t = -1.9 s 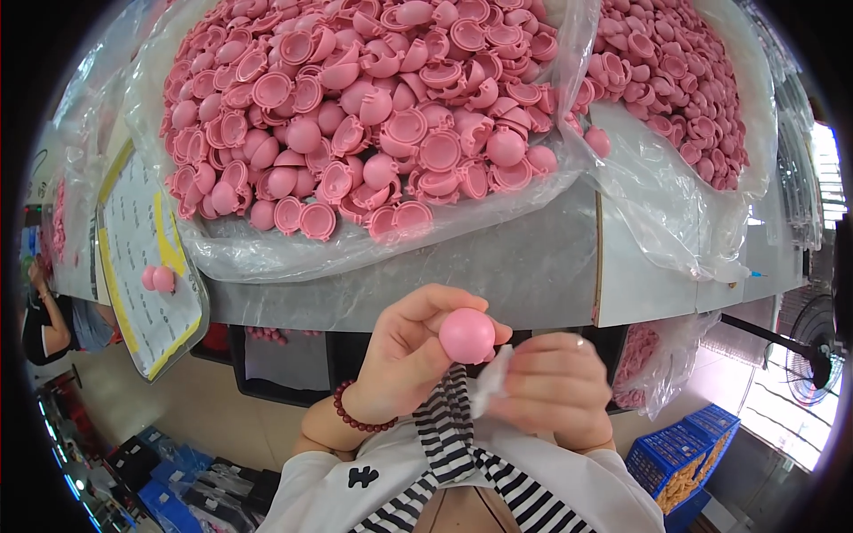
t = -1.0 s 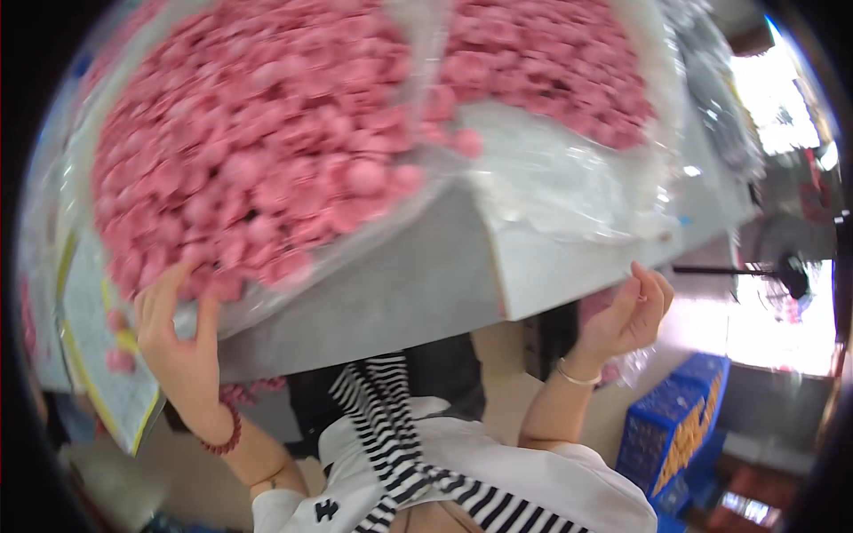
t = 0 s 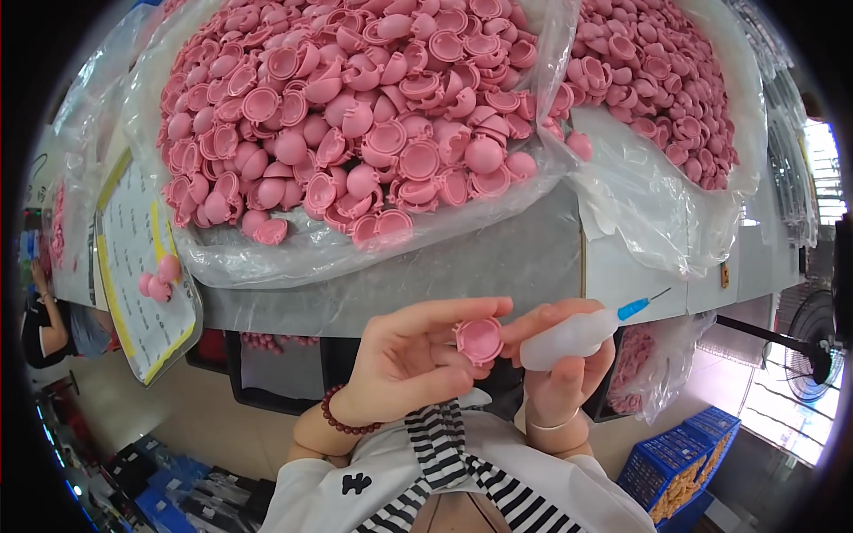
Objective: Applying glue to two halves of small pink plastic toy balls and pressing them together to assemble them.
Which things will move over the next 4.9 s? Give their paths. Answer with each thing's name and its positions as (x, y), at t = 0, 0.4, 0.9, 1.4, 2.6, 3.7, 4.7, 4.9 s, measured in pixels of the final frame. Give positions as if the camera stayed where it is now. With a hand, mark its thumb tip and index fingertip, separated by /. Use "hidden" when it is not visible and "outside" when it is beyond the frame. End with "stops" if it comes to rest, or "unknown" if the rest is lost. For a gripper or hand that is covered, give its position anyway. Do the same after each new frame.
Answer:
glue bottle with blue needle tip: (570, 337) (618, 353) (580, 409) (579, 399) (734, 283) (718, 275) stops
pink half-ball shell: (478, 340) (489, 352) (482, 346) (483, 352) (487, 356) (463, 344) (480, 354) (477, 350)
pink half-ball cap with tabs: hidden hidden hidden hidden hidden (508, 299) (492, 354) (485, 357)
left hand: (468, 362)/(487, 313) (468, 379)/(485, 315) (462, 375)/(473, 316) (464, 380)/(476, 321) (466, 383)/(480, 316) (455, 377)/(453, 312) (478, 375)/(484, 327) (485, 389)/(485, 319)
right hand: (568, 372)/(546, 314) (618, 393)/(623, 308) (546, 468)/(554, 370) (582, 471)/(564, 351) (732, 285)/(745, 284) (536, 313)/(526, 281) (493, 362)/(502, 333) (489, 368)/(501, 357)

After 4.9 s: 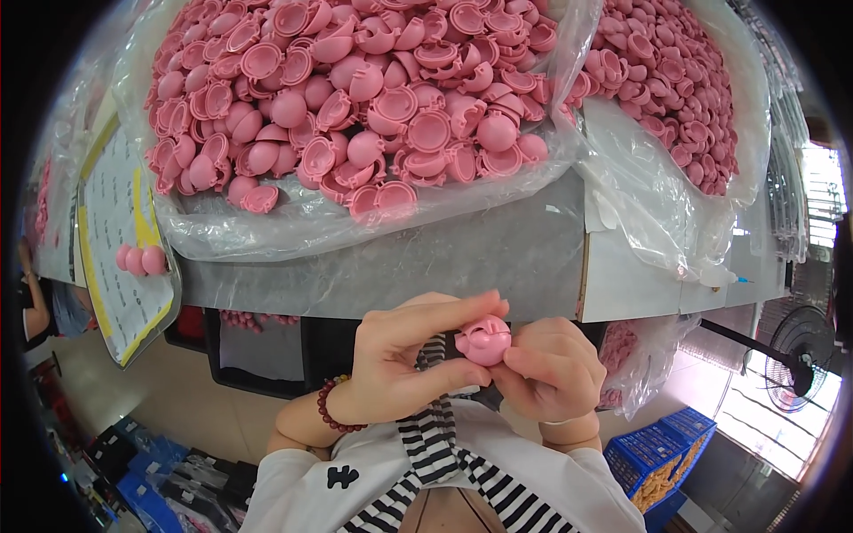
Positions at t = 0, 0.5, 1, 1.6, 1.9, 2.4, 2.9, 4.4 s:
white tissue: hidden hidden hidden (598, 205) (569, 257) (488, 350) (572, 193) (584, 177)
glue bottle with blue needle tip: (718, 277) (718, 277) (718, 277) (718, 277) (718, 277) (718, 277) (718, 277) (631, 337)
pink half-ball shell: (480, 336) (476, 346) (425, 356) (467, 366) (471, 362) (471, 350) (383, 369) (154, 233)
pink half-ball cap with tabs: (488, 344) (483, 352) (426, 359) (468, 369) (473, 365) (471, 354) (386, 372) (154, 233)
pink half-ball shell: (260, 199) (260, 199) (260, 199) (260, 199) (260, 199) (260, 199) (260, 199) (482, 336)
left hand: (486, 378)/(489, 303) (481, 387)/(489, 327) (373, 364)/(455, 322) (444, 386)/(482, 319) (448, 377)/(485, 331) (450, 370)/(480, 324) (367, 402)/(363, 323) (468, 373)/(485, 308)
right hand: (489, 355)/(506, 344) (487, 359)/(500, 358) (723, 303)/(736, 313) (597, 236)/(604, 208) (584, 281)/(586, 266) (485, 371)/(487, 363) (582, 225)/(590, 192) (650, 360)/(652, 287)

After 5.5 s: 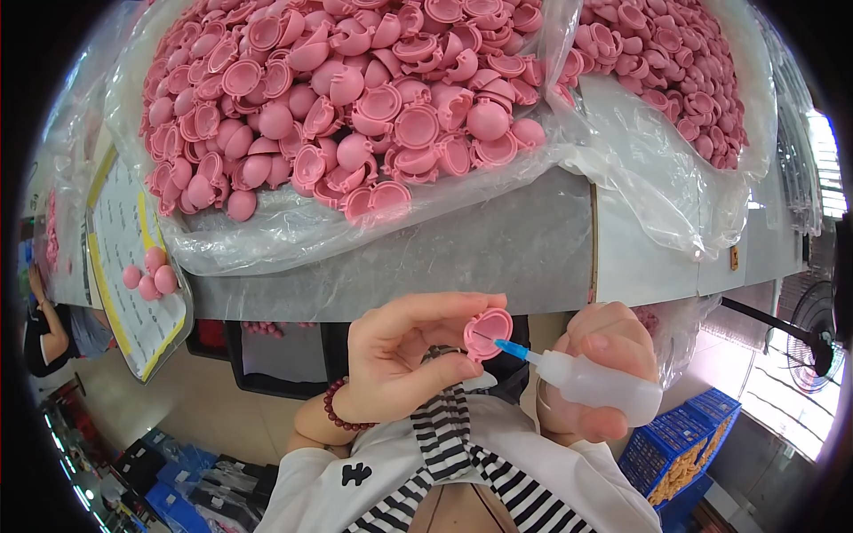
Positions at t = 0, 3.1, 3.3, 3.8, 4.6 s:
glue bottle with blue needle tip: (600, 386) (727, 254) stops
pink half-ball shell: (488, 333) (480, 334) (477, 330) (472, 324) (384, 320)
pink half-ball cap with tabs: hidden (493, 334) (484, 330) (475, 326) (372, 322)
left hand: (479, 378)/(471, 301) (478, 358)/(478, 303) (485, 362)/(484, 296) (485, 361)/(484, 290) (364, 354)/(441, 289)
right hand: (604, 469)/(587, 340) (497, 349)/(503, 312) (503, 344)/(510, 312) (500, 334)/(505, 328) (706, 298)/(710, 283)

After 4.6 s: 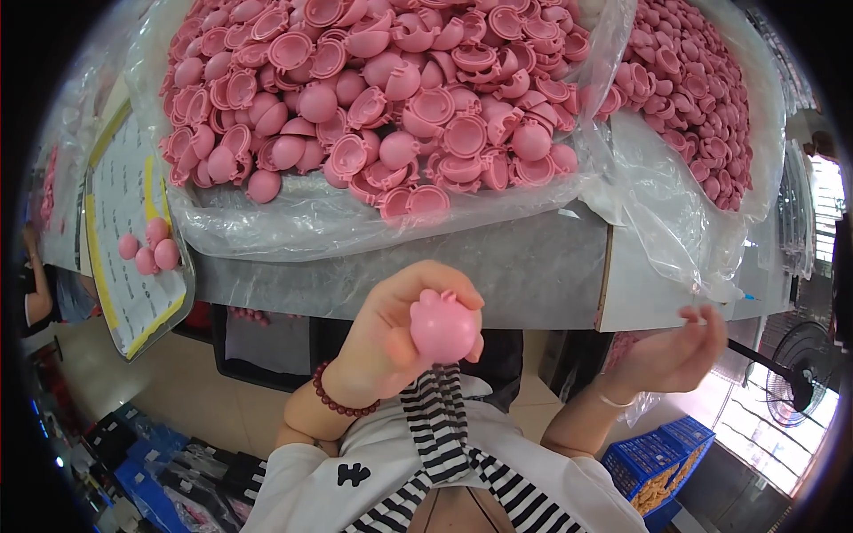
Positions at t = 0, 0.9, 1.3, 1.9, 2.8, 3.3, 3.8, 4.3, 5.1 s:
glue bottle with blue needle tip: (724, 290) (735, 306) (712, 315) (603, 342) (621, 420) (618, 413) (614, 398) (687, 359) (726, 292)
pink half-ball shell: (444, 326) (186, 251) (165, 234) (136, 206) stops
pink half-ball cap with tabs: (446, 329) (189, 254) (167, 235) (136, 206) stops
pink half-ball shell: (264, 185) (264, 185) (264, 185) (304, 283) (502, 341) (503, 345) (502, 350) (490, 350) (512, 353)
left hand: (401, 358)/(472, 298) (208, 268)/(181, 239) (197, 202)/(181, 185) (325, 283)/(298, 240) (477, 369)/(494, 307) (480, 378)/(494, 314) (481, 383)/(495, 320) (463, 372)/(481, 308) (489, 385)/(503, 318)
right hand: (702, 328)/(707, 314) (734, 285)/(735, 286) (735, 325)/(727, 279) (634, 361)/(588, 291) (590, 485)/(599, 377) (589, 478)/(600, 367) (608, 482)/(604, 351) (693, 395)/(715, 331) (692, 204)/(704, 179)

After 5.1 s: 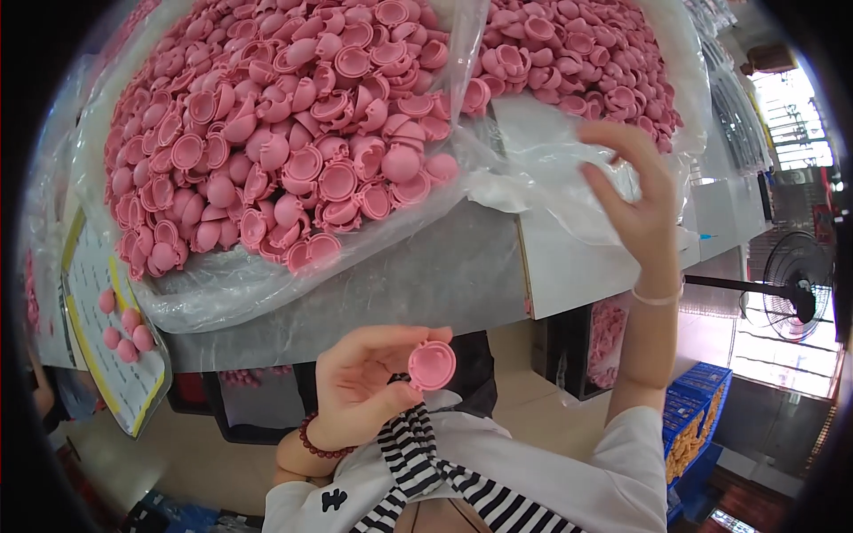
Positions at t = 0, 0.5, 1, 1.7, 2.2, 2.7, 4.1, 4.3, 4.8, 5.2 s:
white tissue: (498, 191) (498, 191) (498, 191) (498, 191) (498, 191) (498, 191) (488, 184) (486, 240) (382, 394) (517, 240)
pink half-ball shell: (431, 365) (416, 370) (421, 347) (438, 346) (435, 345) (443, 357) hidden (364, 360) (402, 368) (381, 364)
pink half-ball cap with tabs: hidden (510, 255) (469, 294) (441, 353) (437, 348) (446, 359) hidden (365, 362) (403, 370) (381, 365)
left hand: (421, 398)/(418, 334) (403, 401)/(401, 334) (417, 380)/(405, 318) (447, 382)/(439, 325) (440, 372)/(433, 320) (444, 385)/(448, 327) (353, 360)/(365, 331) (284, 343)/(384, 274) (287, 339)/(398, 289) (255, 352)/(361, 275)
right hand: (604, 168)/(609, 138) (513, 240)/(506, 212) (485, 312)/(476, 282) (452, 360)/(454, 349) (452, 355)/(454, 349) (469, 371)/(476, 374) (510, 219)/(508, 193) (521, 255)/(516, 241) (428, 386)/(404, 392) (531, 258)/(530, 240)

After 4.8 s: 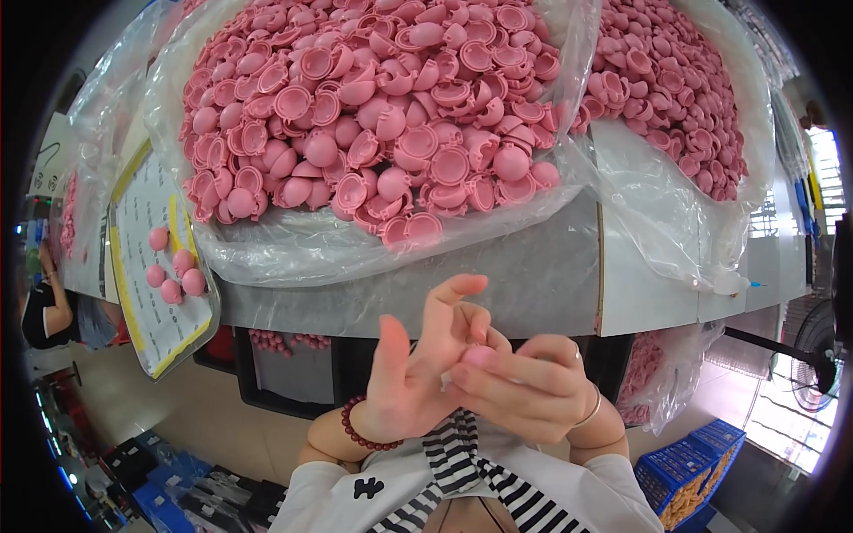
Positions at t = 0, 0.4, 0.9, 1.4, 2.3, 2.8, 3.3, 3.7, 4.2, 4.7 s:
white tissue: (450, 380) (597, 254) (599, 229) stops
glue bottle with blue needle tip: (728, 282) (728, 282) (728, 282) (728, 282) (734, 281) (587, 339) (628, 345) (618, 396) (604, 396) (611, 395)
pink half-ball shell: (478, 357) (465, 347) (164, 289) hidden hidden hidden hidden hidden hidden hidden
pink half-ball cap with tabs: (480, 358) (467, 349) (164, 289) hidden hidden hidden hidden hidden hidden hidden
pink half-ball shell: (241, 203) (241, 203) (241, 203) (241, 203) (287, 200) (491, 330) (497, 334) (507, 355) (503, 357) (506, 361)
left hand: (372, 307)/(484, 280) (335, 314)/(459, 258) (168, 275)/(146, 256) (210, 209)/(224, 215) (294, 217)/(277, 188) (483, 365)/(489, 333) (489, 376)/(508, 344) (487, 380)/(501, 321) (483, 381)/(496, 322) (497, 393)/(491, 328)
right hand: (491, 380)/(470, 382) (603, 275)/(605, 257) (621, 259)/(628, 237) (682, 318)/(675, 305) (731, 278)/(739, 283) (600, 362)/(581, 313) (630, 368)/(623, 308) (617, 471)/(604, 362) (589, 466)/(585, 365) (606, 472)/(595, 355)

